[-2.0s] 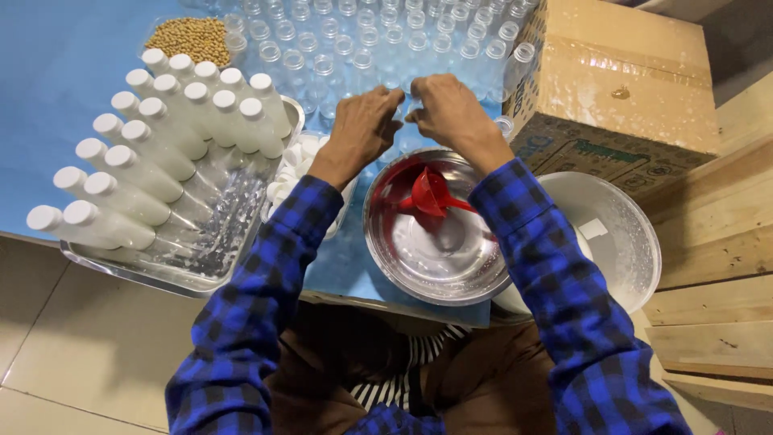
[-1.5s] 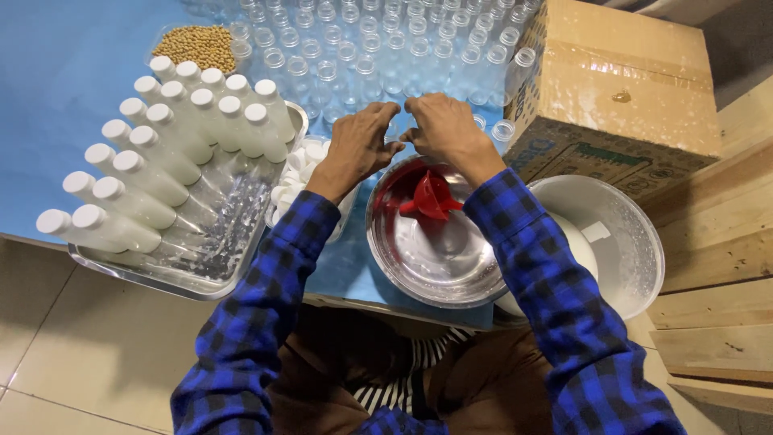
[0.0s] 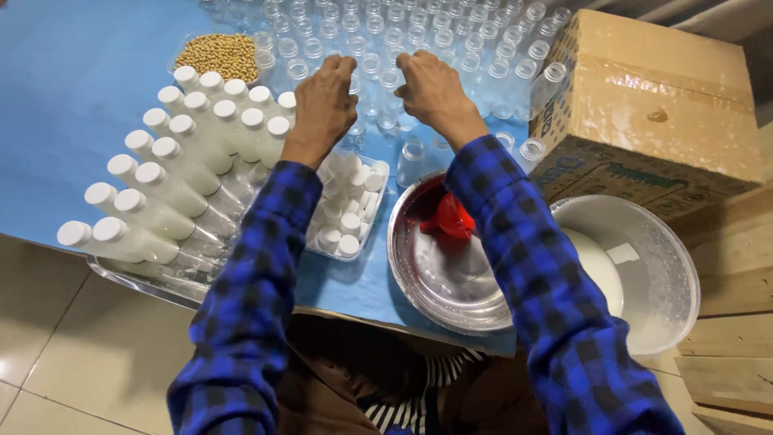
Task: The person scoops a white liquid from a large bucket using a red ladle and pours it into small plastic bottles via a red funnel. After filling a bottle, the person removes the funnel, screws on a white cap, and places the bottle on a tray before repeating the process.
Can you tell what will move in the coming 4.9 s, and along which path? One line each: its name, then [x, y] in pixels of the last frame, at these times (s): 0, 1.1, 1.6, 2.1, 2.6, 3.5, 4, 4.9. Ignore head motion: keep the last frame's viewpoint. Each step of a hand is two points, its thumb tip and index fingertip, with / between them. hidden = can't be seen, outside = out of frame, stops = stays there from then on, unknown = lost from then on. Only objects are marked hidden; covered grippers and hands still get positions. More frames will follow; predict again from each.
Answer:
red plastic funnel: [449, 222] [449, 222] [449, 222] [449, 222] [449, 222] [449, 222] [449, 222] [460, 207]
red plastic ladle: [463, 214] [463, 214] [463, 214] [463, 214] [463, 214] [463, 214] [463, 214] [498, 222]
clear plastic bottle: hidden [447, 103] [475, 123] [474, 130] [470, 131] [478, 99] [533, 228] [501, 289]
clear plastic bottle: [354, 106] [395, 108] [441, 110] [448, 117] [435, 120] [427, 127] stops
left hand: [346, 97]/[350, 72] [392, 94]/[395, 72] [442, 93]/[449, 76] [449, 115]/[456, 96] [433, 117]/[438, 98] [411, 115]/[426, 91] [443, 189]/[437, 175] [463, 203]/[446, 208]
right hand: [401, 92]/[408, 73] [451, 90]/[467, 74] [474, 125]/[484, 107] [470, 138]/[481, 121] [467, 137]/[476, 119] [478, 92]/[489, 65] [528, 205]/[533, 172] [515, 228]/[517, 212]

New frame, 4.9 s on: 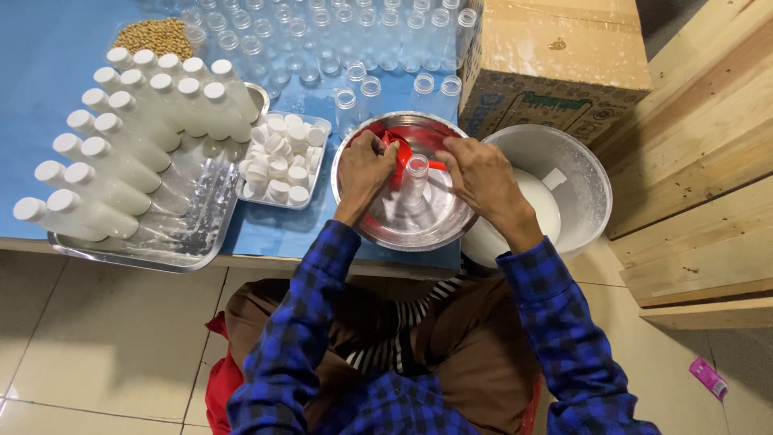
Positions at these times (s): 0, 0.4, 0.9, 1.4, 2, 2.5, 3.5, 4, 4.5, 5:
red plastic funnel: [394, 152] [397, 153] [393, 144] [371, 130] [414, 151] stops
red plastic ladle: [435, 164] [435, 164] [445, 140] [466, 183] [481, 191] [416, 211] [522, 215] [506, 213] [489, 211] hidden
left hand: [395, 146]/[382, 155] [392, 144]/[385, 154] [378, 146]/[377, 158] [344, 138]/[347, 153] [383, 158]/[384, 174] [392, 160]/[393, 175] stops
right hand: [439, 158]/[441, 146] [445, 170]/[452, 164] [467, 168]/[479, 172] [489, 204]/[503, 205] [510, 224]/[512, 215] [454, 238]/[445, 228] [533, 219]/[542, 220] [520, 197]/[523, 198] [496, 217]/[497, 215] [506, 227]/[509, 227]

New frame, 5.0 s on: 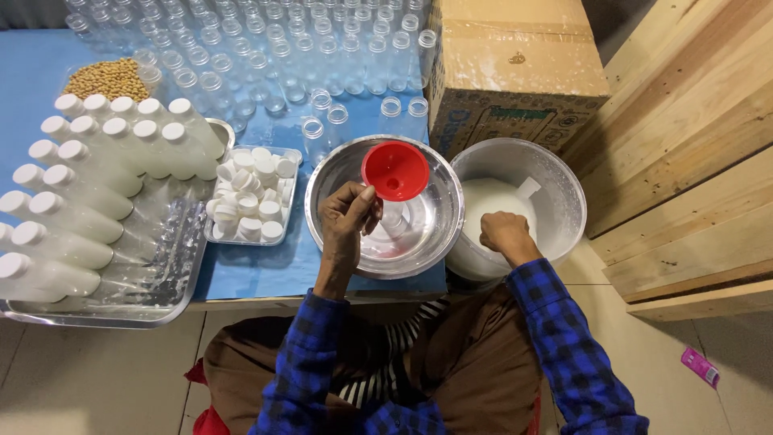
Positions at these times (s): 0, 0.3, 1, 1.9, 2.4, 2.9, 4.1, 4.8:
right hand: [490, 236]/[493, 235] [477, 236]/[477, 239] [484, 238]/[488, 243] [482, 240]/[484, 245] [490, 234]/[495, 231] [497, 225]/[500, 231] [470, 230]/[474, 237] [483, 239]/[486, 243]

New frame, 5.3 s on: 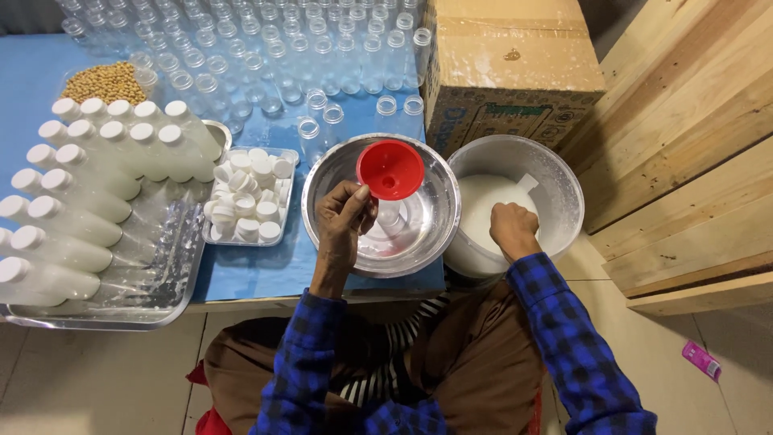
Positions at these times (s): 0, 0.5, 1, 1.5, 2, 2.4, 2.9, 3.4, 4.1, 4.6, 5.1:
red plastic ladle: hidden hidden hidden [464, 214] [477, 190] [484, 193] [489, 189] [502, 177] [442, 149] [412, 174] [412, 171]
right hand: [502, 222]/[503, 222] [469, 229]/[472, 234] [492, 236]/[495, 236] [470, 213]/[471, 221] [485, 195]/[491, 201] [495, 192]/[491, 196] [502, 190]/[496, 191] [537, 172]/[524, 173] [486, 137]/[475, 144] [438, 196]/[433, 186] [450, 209]/[440, 197]

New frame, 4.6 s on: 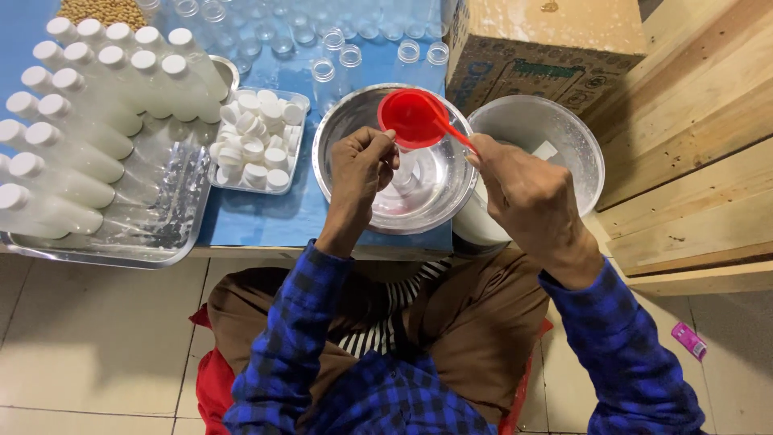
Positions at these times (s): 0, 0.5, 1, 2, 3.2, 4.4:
red plastic ladle: [444, 124] [446, 120] [488, 105] [508, 165] [522, 99] [446, 131]
right hand: [471, 152]/[466, 140] [484, 167]/[473, 153] [536, 157]/[531, 138] [524, 170]/[520, 163] [597, 97]/[580, 93] [485, 168]/[459, 155]

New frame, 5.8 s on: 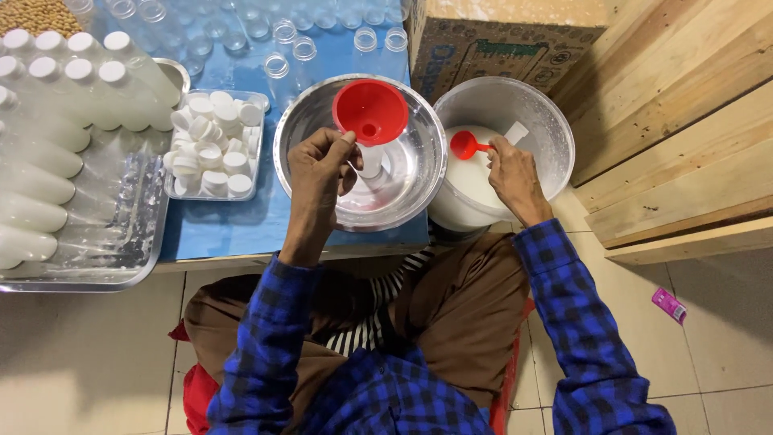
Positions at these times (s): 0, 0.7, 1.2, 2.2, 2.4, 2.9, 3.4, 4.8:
red plastic ladle: [478, 146] [489, 138] [483, 82] [391, 125] [393, 125] [477, 96] [476, 149] [478, 148]
right hand: [491, 151]/[487, 145] [520, 136]/[515, 135] [558, 74]/[542, 71] [440, 158]/[410, 150] [439, 159]/[413, 155] [516, 124]/[511, 114] [491, 149]/[489, 144] [499, 146]/[494, 145]

